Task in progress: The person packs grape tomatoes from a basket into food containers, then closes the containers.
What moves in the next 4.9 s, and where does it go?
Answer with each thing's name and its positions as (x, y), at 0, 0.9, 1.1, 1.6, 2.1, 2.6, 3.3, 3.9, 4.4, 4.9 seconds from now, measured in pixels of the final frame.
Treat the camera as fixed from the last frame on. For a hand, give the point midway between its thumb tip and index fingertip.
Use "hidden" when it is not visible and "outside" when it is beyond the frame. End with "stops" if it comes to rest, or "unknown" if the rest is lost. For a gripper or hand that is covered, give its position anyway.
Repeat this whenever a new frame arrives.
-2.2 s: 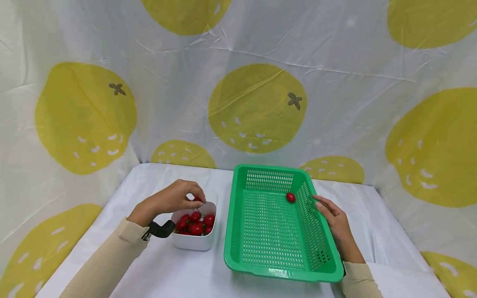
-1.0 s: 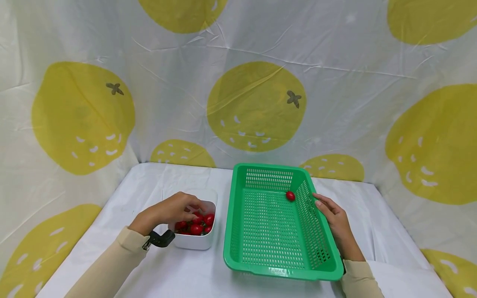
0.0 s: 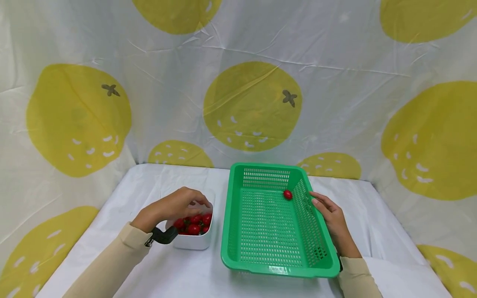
left hand: (212, 213) (237, 193) (248, 188) (267, 179) (281, 178) (292, 182) (300, 187) (296, 192) (296, 196) (295, 198)

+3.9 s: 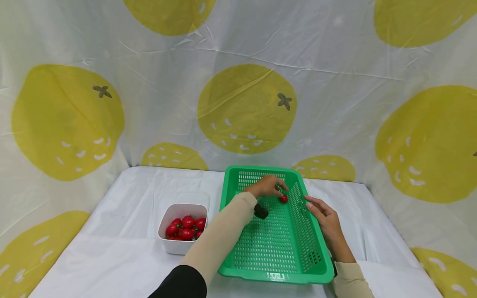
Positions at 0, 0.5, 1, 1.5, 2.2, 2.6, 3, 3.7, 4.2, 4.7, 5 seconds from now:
red grape tomato: (283, 199) (283, 199) (284, 199) (284, 201) (282, 204) (283, 202) (288, 198) (282, 195) (272, 196) (246, 190) (228, 195)
left hand: (291, 195) (291, 199) (291, 201) (290, 203) (290, 207) (291, 204) (296, 201) (289, 197) (280, 198) (253, 193) (236, 198)

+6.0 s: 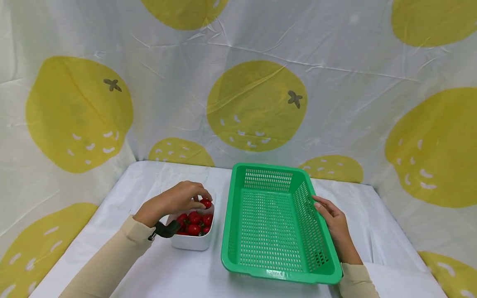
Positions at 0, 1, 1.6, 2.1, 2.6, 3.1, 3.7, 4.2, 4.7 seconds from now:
left hand: (212, 207) (210, 208) (209, 204) (203, 203) (196, 202) (188, 198) (182, 190) (183, 181) (187, 171)
right hand: (321, 200) (321, 200) (322, 201) (324, 203) (330, 205) (332, 199) (318, 181) (271, 162) (232, 153)

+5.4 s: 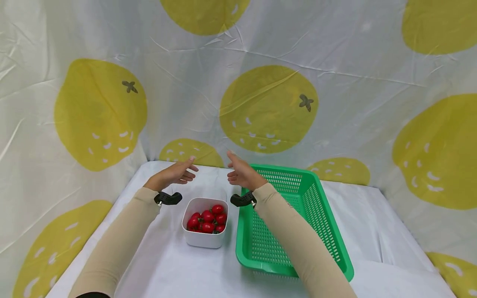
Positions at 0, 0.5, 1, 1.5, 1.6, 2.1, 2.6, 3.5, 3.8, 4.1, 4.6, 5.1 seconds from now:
translucent plastic container lid: (202, 195) (202, 195) (202, 195) (202, 195) (202, 195) (204, 194) (206, 189) (208, 175) (211, 171) (215, 171) (213, 177) (209, 186)
left hand: (200, 165) (201, 174) (201, 177) (200, 178) (200, 178) (199, 177) (193, 172) (191, 160) (194, 158) (196, 156) (196, 168) (189, 177)
right hand: (232, 160) (230, 168) (227, 171) (223, 174) (222, 174) (226, 173) (230, 169) (231, 159) (235, 160) (238, 161) (238, 169) (237, 178)

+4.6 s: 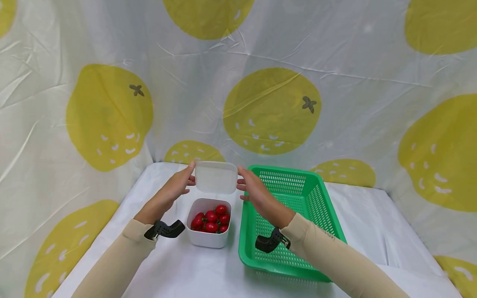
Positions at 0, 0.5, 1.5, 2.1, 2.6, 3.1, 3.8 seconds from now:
translucent plastic container lid: (216, 177) (212, 186) (208, 211) (207, 214) stops
left hand: (200, 169) (193, 178) (190, 203) (190, 208) (199, 208) (202, 213) (203, 215)
right hand: (241, 170) (240, 179) (232, 192) (227, 198) (223, 206) (225, 222) (225, 224)

